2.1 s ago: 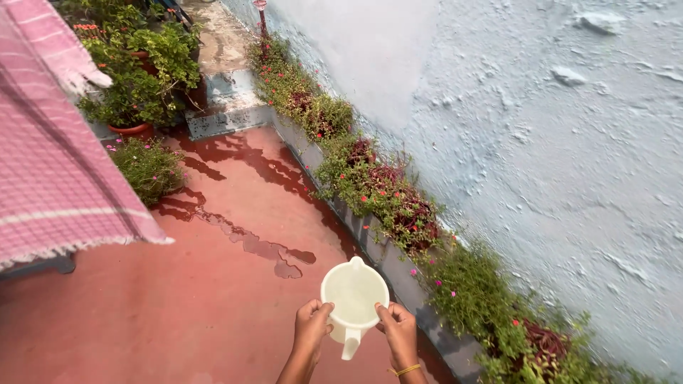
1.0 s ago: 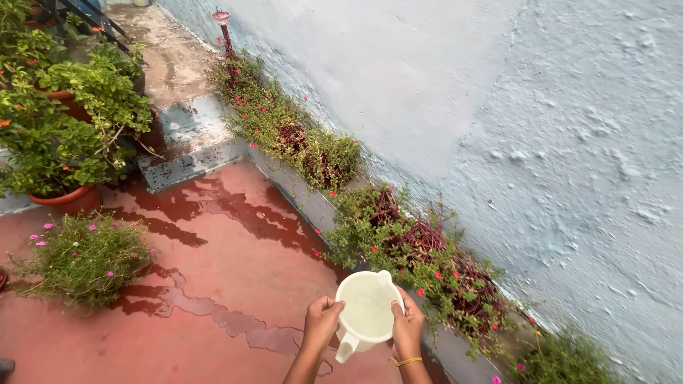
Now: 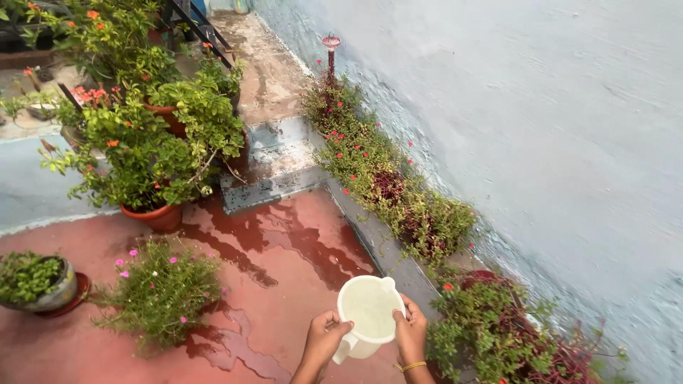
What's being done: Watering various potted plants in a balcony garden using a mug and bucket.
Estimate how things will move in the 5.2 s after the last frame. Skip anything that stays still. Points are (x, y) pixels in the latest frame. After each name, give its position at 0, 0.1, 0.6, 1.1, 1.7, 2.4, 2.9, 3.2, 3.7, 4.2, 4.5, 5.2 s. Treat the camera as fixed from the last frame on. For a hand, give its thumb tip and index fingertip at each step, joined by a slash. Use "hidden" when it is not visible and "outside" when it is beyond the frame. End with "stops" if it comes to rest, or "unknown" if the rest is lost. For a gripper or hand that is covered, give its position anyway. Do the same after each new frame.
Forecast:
cream plastic mug: (369, 313) (357, 299) (340, 231) (322, 175) (304, 137) (295, 89) (307, 47) (317, 48) (306, 89) (313, 89) stops
left hand: (349, 324)/(345, 329) (338, 308)/(333, 312) (323, 238)/(320, 238) (309, 180)/(308, 179) (290, 135)/(289, 135) (284, 79)/(280, 79) (306, 26)/(300, 26) (312, 33)/(305, 34) (307, 65)/(302, 65) (316, 57)/(311, 59) (319, 56)/(311, 57) (323, 56)/(313, 56)
right hand: (394, 312)/(397, 296) (383, 298)/(386, 284) (362, 234)/(365, 224) (341, 177)/(344, 169) (321, 141)/(325, 134) (314, 89)/(322, 83) (325, 53)/(325, 48) (334, 52)/(333, 47) (326, 97)/(326, 96) (330, 97)/(329, 99) stops

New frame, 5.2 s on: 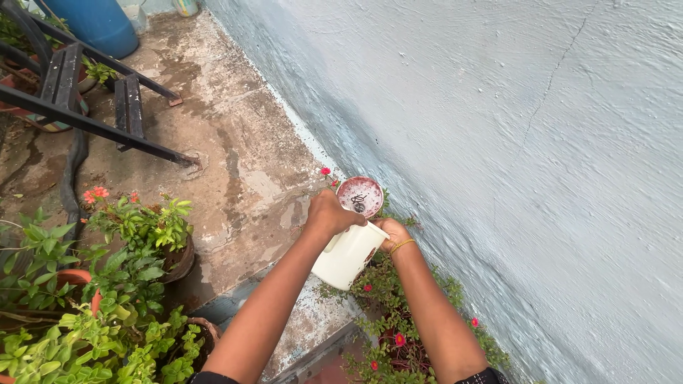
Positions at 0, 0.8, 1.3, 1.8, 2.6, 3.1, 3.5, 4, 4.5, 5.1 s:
cream plastic mug: (349, 250) (351, 250) (352, 241) (374, 293) (381, 319) (384, 316) (398, 312) (451, 368) outside outside
left hand: (363, 223)/(337, 212) (364, 222)/(343, 216) (357, 231)/(345, 220) (370, 300)/(349, 279) (401, 314)/(379, 289) (405, 309)/(383, 288) (414, 322)/(395, 300) outside/(467, 355) outside outside
right hand: (368, 226)/(359, 222) (369, 224)/(359, 221) (375, 216)/(372, 206) (413, 263)/(413, 245) (406, 290)/(401, 278) (407, 284)/(403, 274) (423, 286)/(421, 267) (476, 337)/(471, 320) (509, 373)/(503, 360) outside/(532, 372)

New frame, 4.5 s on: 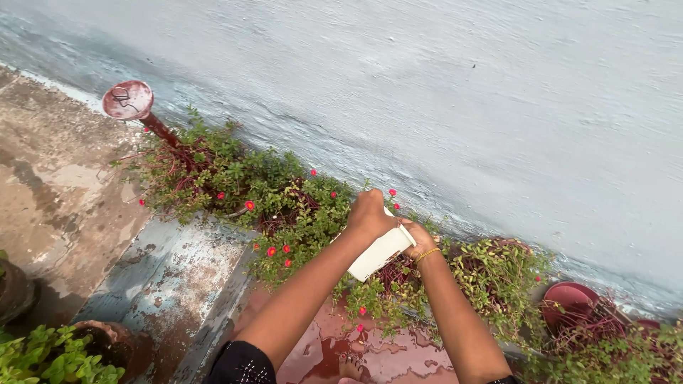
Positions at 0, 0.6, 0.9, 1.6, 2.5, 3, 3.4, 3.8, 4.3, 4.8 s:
cream plastic mug: (377, 245) (392, 240) (411, 240) (497, 265) (511, 289) (520, 288) (565, 300) (637, 358) (653, 355) outside
left hand: (397, 223)/(380, 210) (402, 231)/(388, 216) (413, 243)/(398, 225) (500, 274)/(487, 252) (561, 277)/(547, 262) (564, 280)/(549, 264) (607, 310)/(591, 285) outside outside outside
right hand: (393, 222)/(387, 217) (412, 222)/(406, 212) (432, 218)/(431, 203) (526, 242)/(521, 223) (516, 257)/(505, 249) (530, 265)/(518, 251) (574, 279)/(563, 258) (632, 311)/(619, 298) (647, 316)/(629, 309) outside

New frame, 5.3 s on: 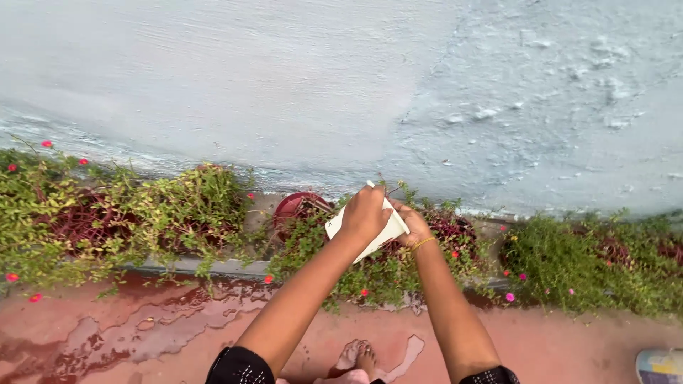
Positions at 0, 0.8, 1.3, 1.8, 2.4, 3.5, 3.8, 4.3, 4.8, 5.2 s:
cream plastic mug: (370, 225) (386, 238) (443, 239) (465, 246) (466, 240) (482, 234) (487, 257) (543, 359) outside outside
left hand: (391, 213)/(381, 201) (421, 232)/(408, 216) (474, 250)/(459, 236) (527, 241)/(517, 232) (520, 230)/(518, 222) (529, 265)/(530, 249) (497, 288)/(480, 291) (522, 371)/(518, 382) outside outside
right hand: (393, 213)/(386, 204) (402, 221)/(394, 215) (456, 220)/(452, 204) (476, 226)/(467, 223) (473, 227)/(464, 228) (491, 240)/(481, 230) (501, 254)/(494, 232) (572, 371)/(556, 358) outside outside

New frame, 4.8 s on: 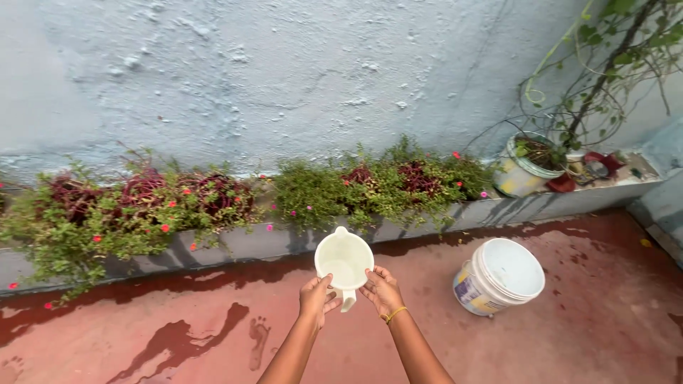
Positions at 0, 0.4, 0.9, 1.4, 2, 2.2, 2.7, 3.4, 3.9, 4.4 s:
cream plastic mug: (344, 261) (418, 274) (450, 265) (529, 242) (588, 249) (598, 247) (608, 232) (621, 238) (634, 226) (623, 206)
left hand: (329, 275)/(328, 285) (403, 289)/(405, 300) (433, 279)/(437, 292) (516, 255)/(520, 267) (588, 268)/(591, 276) (600, 269)/(602, 278) (613, 249)/(616, 255) (631, 261)/(634, 266) (652, 249)/(653, 248) (636, 228)/(635, 228)
right hand: (367, 270)/(367, 267) (445, 284)/(445, 285) (477, 277)/(478, 276) (554, 255)/(552, 255) (613, 254)/(607, 252) (623, 253)/(616, 251) (629, 238)/(623, 237) (642, 236)/(636, 235) (650, 223)/(643, 222) (641, 204)/(635, 203)

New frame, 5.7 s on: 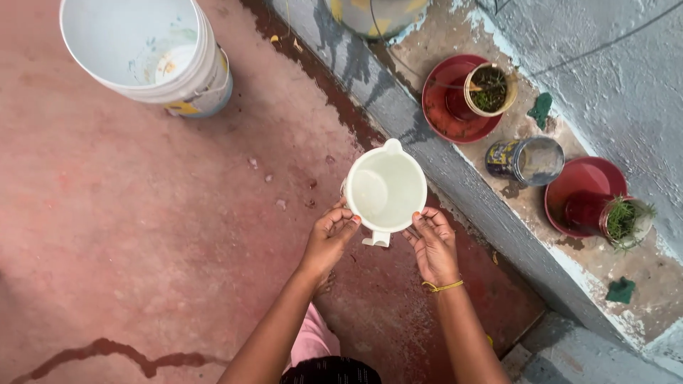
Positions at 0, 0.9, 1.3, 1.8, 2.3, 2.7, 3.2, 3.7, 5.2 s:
cream plastic mug: (385, 191) (275, 154) (215, 125) (182, 110) (172, 79) (171, 92) (164, 78) (167, 81) (358, 234)
white plastic bucket: (149, 51) (149, 51) (149, 51) (149, 51) (149, 51) (149, 51) (159, 55) (170, 66) (387, 238)
left hand: (357, 218)/(361, 217) (242, 186)/(241, 187) (183, 146)/(179, 151) (156, 121)/(141, 128) (142, 83)/(129, 85) (151, 98)/(140, 104) (147, 90)/(136, 95) (147, 93)/(132, 96) (337, 251)/(326, 259)
right hand: (419, 216)/(420, 211) (312, 183)/(315, 179) (253, 157)/(261, 153) (204, 128)/(215, 123) (197, 104)/(208, 107) (169, 108)/(191, 99) (198, 120)/(226, 118) (216, 142)/(228, 141) (397, 295)/(406, 290)

